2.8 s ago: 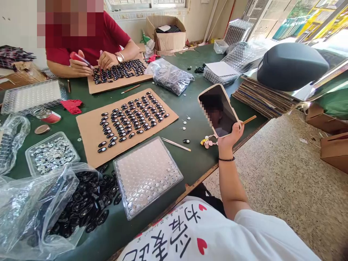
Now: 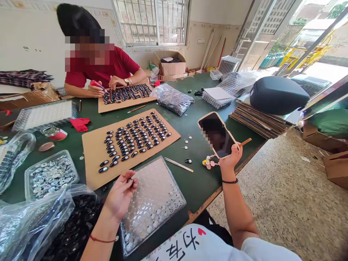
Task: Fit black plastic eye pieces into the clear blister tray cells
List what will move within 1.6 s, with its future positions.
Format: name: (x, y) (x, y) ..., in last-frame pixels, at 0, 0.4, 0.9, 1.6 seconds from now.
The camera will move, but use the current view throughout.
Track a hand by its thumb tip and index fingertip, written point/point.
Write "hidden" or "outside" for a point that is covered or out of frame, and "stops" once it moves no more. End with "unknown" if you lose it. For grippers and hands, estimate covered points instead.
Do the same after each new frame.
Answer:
black oval eye piece: (130, 181) (136, 176) (138, 177) (138, 174)
left hand: (133, 180)/(131, 172) (139, 178)/(139, 169) (140, 178)/(142, 169) (141, 176)/(140, 167)

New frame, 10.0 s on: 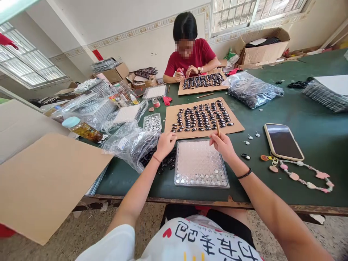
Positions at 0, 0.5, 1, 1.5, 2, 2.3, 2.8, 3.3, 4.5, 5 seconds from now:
wooden picker stick: (219, 133) (216, 137) (212, 141) (220, 145) (218, 141) (219, 142) (210, 150) (212, 144) (226, 143) (217, 147)
black oval eye piece: hidden hidden hidden (179, 133) (185, 152) (189, 153) (191, 149) (188, 146) (178, 148) (194, 155)
black oval eye piece: hidden hidden hidden hidden (189, 155) (190, 166) stops
left hand: (175, 136)/(176, 133) (175, 155)/(176, 149) (174, 151)/(175, 148) (178, 133)/(179, 130) (193, 144)/(192, 140) (195, 146)/(196, 144) (197, 147)/(197, 151) (194, 144)/(195, 148) (178, 139)/(182, 140) (199, 153)/(202, 153)

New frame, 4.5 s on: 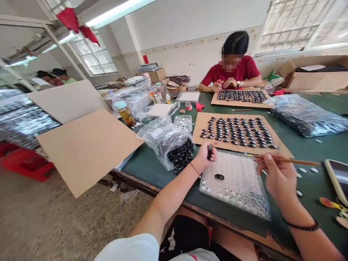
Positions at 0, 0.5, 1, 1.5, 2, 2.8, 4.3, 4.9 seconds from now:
wooden picker stick: (283, 160) (268, 162) (268, 169) (267, 165) (262, 163) (257, 165) (274, 151) (255, 158)
black oval eye piece: (210, 152) (229, 164) (233, 165) (233, 163) (232, 159) (234, 160) (205, 125) hidden
left hand: (213, 142)/(217, 144) (239, 162)/(239, 164) (244, 172)/(241, 165) (242, 169)/(244, 164) (242, 164)/(241, 159) (242, 164)/(241, 161) (208, 121)/(207, 124) (215, 147)/(219, 145)
right hand: (265, 156)/(265, 158) (253, 161)/(253, 161) (253, 166)/(249, 164) (253, 163)/(249, 164) (251, 161)/(247, 163) (246, 163)/(244, 166) (273, 147)/(264, 152) (249, 159)/(249, 166)

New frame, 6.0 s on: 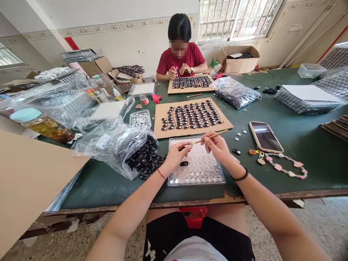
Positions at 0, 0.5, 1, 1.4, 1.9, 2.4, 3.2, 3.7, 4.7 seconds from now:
wooden picker stick: (210, 137) (210, 137) (206, 142) (201, 147) (202, 146) (211, 140) (204, 149) (208, 135) (216, 130)
black oval eye piece: (182, 148) (183, 147) (175, 143) (178, 146) (182, 149) (179, 145) (186, 148) (185, 147) (165, 119)
left hand: (192, 146)/(192, 143) (192, 146)/(193, 143) (181, 139)/(185, 139) (187, 147)/(189, 147) (187, 146)/(188, 152) (186, 144)/(186, 146) (191, 150)/(193, 147) (186, 145)/(189, 146) (167, 117)/(167, 114)
right hand: (206, 137)/(203, 139) (206, 137)/(203, 140) (200, 143)/(198, 145) (197, 147)/(195, 150) (198, 148)/(195, 150) (204, 141)/(201, 142) (197, 150)/(195, 152) (206, 132)/(206, 139) (214, 127)/(211, 135)

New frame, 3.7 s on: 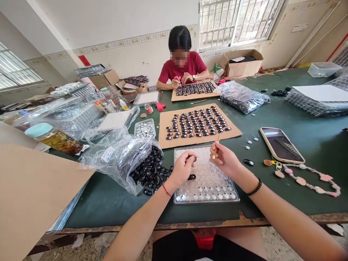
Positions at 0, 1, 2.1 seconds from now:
wooden picker stick: (216, 146) (225, 140) (210, 144)
black oval eye piece: (192, 159) (170, 129) hidden
left hand: (193, 157)/(196, 158) (171, 127)/(172, 124) (194, 157)/(195, 153)
right hand: (214, 142)/(215, 150) (223, 137)/(220, 146) (205, 144)/(201, 148)

